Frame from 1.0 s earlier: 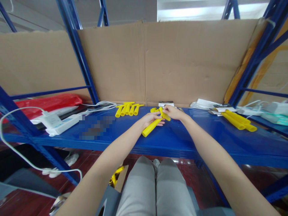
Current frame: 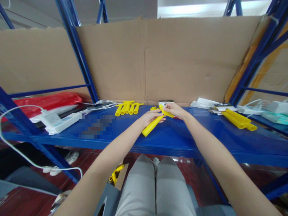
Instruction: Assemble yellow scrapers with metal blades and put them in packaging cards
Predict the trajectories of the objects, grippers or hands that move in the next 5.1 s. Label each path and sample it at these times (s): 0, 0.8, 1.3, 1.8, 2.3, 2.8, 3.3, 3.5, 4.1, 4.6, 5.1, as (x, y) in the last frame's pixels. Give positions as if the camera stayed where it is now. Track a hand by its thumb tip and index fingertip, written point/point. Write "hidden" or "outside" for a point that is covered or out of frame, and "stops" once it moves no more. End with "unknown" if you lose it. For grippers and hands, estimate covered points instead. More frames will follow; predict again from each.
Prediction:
yellow T-shaped scraper: (155, 123) (154, 123) (154, 123) (152, 120) (149, 117) (150, 120) stops
red-handled screwdriver: (176, 117) (176, 117) (176, 117) (175, 117) (176, 112) (180, 103) (180, 107) (180, 106) (180, 107) (180, 106) (178, 104)
left hand: (163, 115)/(164, 110) (161, 117)/(162, 113) (161, 117)/(161, 112) (157, 111)/(157, 106) (152, 108)/(150, 104) (154, 112)/(153, 107) (156, 114)/(154, 110) (156, 114)/(155, 110) (156, 114)/(155, 110) (156, 114)/(154, 109) (155, 113)/(154, 108)
right hand: (159, 108)/(164, 110) (158, 110)/(162, 113) (176, 105)/(176, 107) (173, 120)/(178, 119) (177, 115)/(179, 115) (184, 105)/(185, 105) (183, 108)/(184, 108) (183, 109)/(184, 108) (183, 109)/(184, 108) (183, 109)/(183, 108) (182, 106)/(183, 105)

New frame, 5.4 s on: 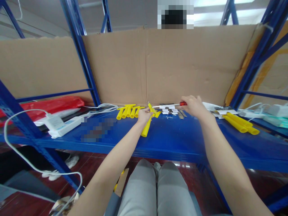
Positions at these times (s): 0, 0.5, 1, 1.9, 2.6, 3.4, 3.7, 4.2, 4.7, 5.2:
yellow T-shaped scraper: (149, 121) (144, 109) (149, 110) (147, 119) (147, 120) (147, 120) (147, 120) (148, 119) (145, 112) (140, 109)
red-handled screwdriver: (176, 104) (170, 101) (167, 104) (177, 113) (178, 115) (178, 115) (178, 115) (177, 115) (175, 111) (169, 109)
left hand: (154, 113)/(152, 108) (148, 106)/(148, 99) (152, 109)/(152, 102) (150, 117)/(150, 111) (149, 117)/(150, 112) (150, 118)/(150, 112) (151, 118)/(151, 112) (151, 117)/(152, 112) (148, 112)/(148, 106) (145, 107)/(144, 101)
right hand: (180, 105)/(180, 105) (174, 104)/(175, 104) (170, 108)/(171, 108) (178, 115)/(180, 117) (177, 118)/(181, 119) (177, 118)/(181, 119) (177, 117)/(181, 119) (178, 117)/(181, 119) (176, 113)/(180, 117) (174, 112)/(176, 111)

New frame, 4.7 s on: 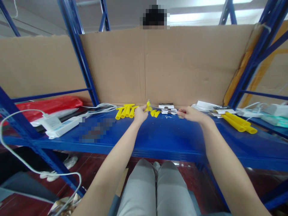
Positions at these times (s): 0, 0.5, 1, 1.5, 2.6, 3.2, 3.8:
yellow T-shaped scraper: (144, 112) (139, 109) stops
red-handled screwdriver: (175, 111) (168, 108) stops
left hand: (147, 111)/(148, 105) (144, 106)/(143, 100) (142, 105)/(143, 99) stops
right hand: (175, 113)/(179, 117) (173, 112)/(175, 111) (173, 112)/(173, 111) stops

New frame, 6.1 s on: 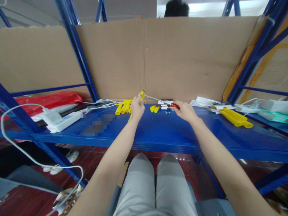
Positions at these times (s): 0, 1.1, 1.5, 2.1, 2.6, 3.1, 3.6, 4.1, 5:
yellow T-shaped scraper: (139, 104) (139, 104) (140, 104) (139, 105) (138, 113) (148, 122) stops
red-handled screwdriver: (166, 103) (166, 103) (166, 104) (166, 105) (173, 112) (177, 115) (179, 117) (179, 116) (177, 115)
left hand: (141, 100)/(142, 93) (143, 99)/(143, 94) (143, 99)/(143, 94) (143, 99)/(144, 93) (144, 109)/(147, 104) (153, 115)/(152, 107) (151, 109)/(147, 105) (141, 108)/(144, 106) (141, 109)/(145, 107)
right hand: (171, 106)/(171, 106) (171, 107)/(171, 107) (171, 108)/(170, 108) (172, 109)/(171, 109) (176, 114)/(176, 114) (181, 116)/(179, 117) (185, 118)/(183, 118) (184, 117)/(183, 116) (181, 114)/(179, 112)

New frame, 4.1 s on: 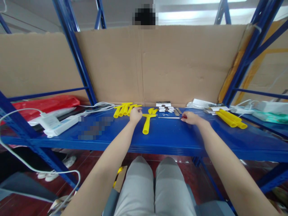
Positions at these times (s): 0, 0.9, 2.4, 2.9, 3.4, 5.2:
yellow T-shaped scraper: (147, 123) (147, 123) (147, 123) (147, 123) (147, 123) (137, 110)
black and white packaging card: (163, 104) (163, 104) (163, 101) (166, 96) (169, 95) (156, 110)
left hand: (139, 110)/(142, 108) (140, 112)/(143, 110) (140, 114)/(143, 111) (140, 113)/(143, 111) (140, 112)/(143, 110) (134, 104)/(137, 107)
right hand: (182, 119)/(181, 118) (178, 116)/(177, 114) (166, 101)/(168, 99) (168, 97)/(172, 95) (170, 98)/(176, 95) (162, 107)/(161, 107)

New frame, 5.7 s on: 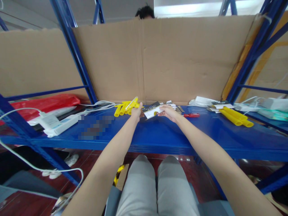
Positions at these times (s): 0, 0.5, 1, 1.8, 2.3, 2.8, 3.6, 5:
yellow T-shaped scraper: (141, 109) (143, 109) (148, 111) (154, 110) (154, 110) (152, 109) (150, 108) (158, 114)
left hand: (142, 103)/(144, 107) (145, 103)/(147, 108) (148, 104)/(149, 106) (148, 103)/(153, 106) (152, 104)/(154, 106) unknown
right hand: (159, 108)/(159, 108) (159, 107)/(159, 107) (159, 107)/(159, 107) (161, 105)/(160, 106) (161, 107)/(160, 107) (156, 108)/(158, 108) (155, 108)/(155, 106) (156, 115)/(155, 109)

